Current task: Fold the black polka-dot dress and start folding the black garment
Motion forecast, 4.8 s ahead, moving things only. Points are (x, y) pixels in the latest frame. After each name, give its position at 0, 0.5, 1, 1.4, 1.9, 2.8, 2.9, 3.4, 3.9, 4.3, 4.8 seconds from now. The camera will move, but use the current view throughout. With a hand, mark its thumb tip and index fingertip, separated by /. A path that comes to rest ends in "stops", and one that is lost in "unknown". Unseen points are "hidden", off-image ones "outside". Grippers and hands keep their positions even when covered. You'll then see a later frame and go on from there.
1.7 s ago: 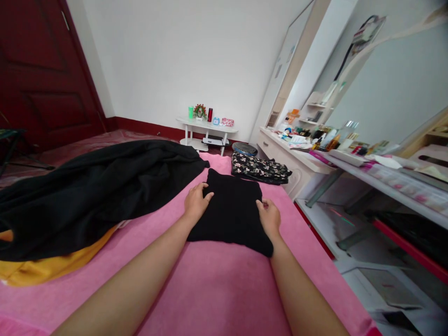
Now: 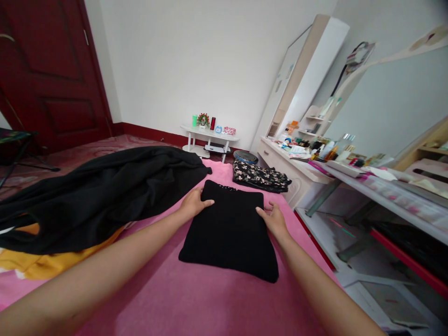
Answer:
black polka-dot dress: (231, 229) (231, 225) (256, 148) (231, 219) (228, 224) (228, 221) (228, 222) (229, 221) (233, 218) (226, 217) (232, 216)
left hand: (213, 202)/(210, 191) (213, 196)/(210, 188) (212, 147)/(215, 142) (184, 229)/(199, 221) (182, 217)/(194, 215) (204, 199)/(203, 201) (201, 198)/(200, 200) (219, 225)/(225, 227) (220, 200)/(223, 196) (221, 204)/(223, 205) (222, 204)/(229, 197)
right hand: (257, 208)/(264, 203) (250, 204)/(252, 202) (284, 171)/(286, 161) (268, 242)/(260, 230) (270, 231)/(263, 229) (263, 231)/(257, 234) (263, 231)/(257, 233) (264, 231)/(257, 233) (262, 233)/(257, 233) (234, 213)/(229, 217) (253, 197)/(253, 190)

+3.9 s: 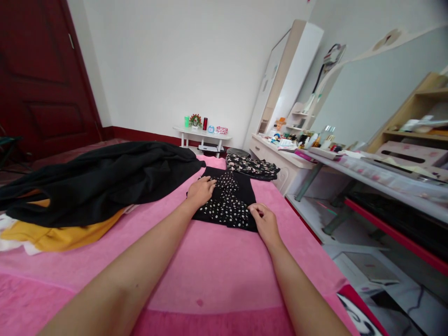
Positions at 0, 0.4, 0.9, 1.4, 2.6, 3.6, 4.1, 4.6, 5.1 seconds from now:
left hand: (214, 185)/(217, 182) (215, 188)/(217, 189) (216, 188)/(223, 181) (215, 189)/(220, 180) (212, 181)/(211, 177) (205, 172)/(207, 175) (207, 172)/(207, 168) (211, 183)/(212, 173) (218, 190)/(221, 185)
right hand: (253, 208)/(248, 210) (227, 193)/(222, 197) (244, 180)/(244, 174) (235, 185)/(233, 188) (223, 189)/(218, 186) (214, 196)/(205, 181) (215, 193)/(211, 192) (235, 188)/(235, 184) (230, 188)/(231, 186)

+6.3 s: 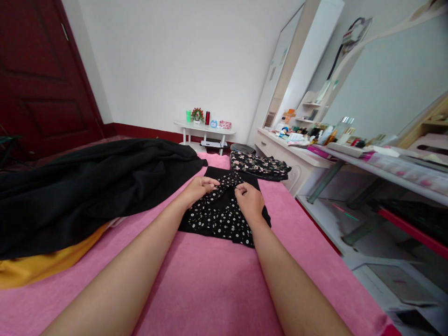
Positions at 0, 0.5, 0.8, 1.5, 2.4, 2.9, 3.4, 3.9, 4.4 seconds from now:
left hand: (218, 188)/(220, 185) (217, 204)/(222, 199) (217, 204)/(221, 201) (218, 204)/(221, 202) (219, 203)/(221, 202) (219, 203)/(222, 201) (217, 203)/(222, 201) (218, 203)/(223, 188) (218, 204)/(223, 185)
right hand: (239, 190)/(237, 191) (238, 190)/(233, 186) (233, 209)/(226, 202) (242, 209)/(250, 211) (244, 209)/(247, 207) (236, 206)/(236, 207) (227, 202)/(229, 207) (238, 193)/(238, 191) (239, 193)/(236, 191)

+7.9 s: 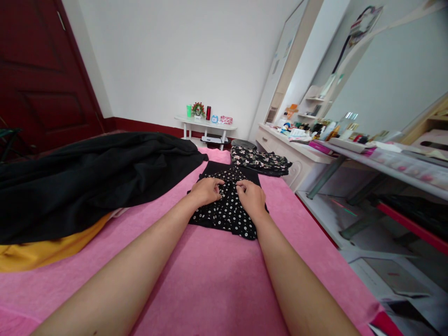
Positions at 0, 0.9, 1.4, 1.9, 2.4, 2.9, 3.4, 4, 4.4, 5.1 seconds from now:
black polka-dot dress: (228, 200) (228, 199) (229, 199) (228, 200) (226, 200) (227, 201) (244, 197) (247, 205) (267, 136) (264, 154)
left hand: (219, 197)/(224, 184) (220, 197)/(224, 184) (220, 197)/(225, 184) (219, 197)/(225, 184) (212, 184)/(212, 175) (214, 185)/(200, 184) (251, 207)/(251, 195) (211, 190)/(214, 186) (214, 189)/(217, 187) (216, 190)/(220, 188)
right hand: (240, 187)/(236, 185) (240, 186)/(237, 184) (240, 187)/(237, 185) (240, 187)/(237, 185) (252, 182)/(253, 177) (249, 185)/(262, 183) (243, 176)/(252, 172) (252, 188)/(251, 184) (273, 137)/(271, 132) (240, 143)/(249, 145)

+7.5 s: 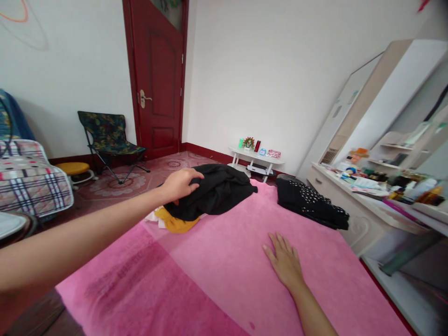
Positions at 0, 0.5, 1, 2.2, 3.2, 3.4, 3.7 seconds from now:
black top with gold-patterned neckline: (211, 189) (209, 189) (263, 223) (264, 231) (272, 267) (271, 265) (278, 266)
left hand: (198, 188)/(203, 180) (192, 174)/(188, 172) (285, 280)/(304, 278) (235, 224)/(237, 216) (213, 235)/(223, 232) (221, 237)/(219, 238) (215, 236)/(213, 238)
right hand: (266, 247)/(271, 235) (269, 247)/(271, 236) (356, 273)/(339, 262) (266, 291)/(263, 270) outside/(367, 321) (353, 313)/(346, 302) (380, 321)/(379, 314)

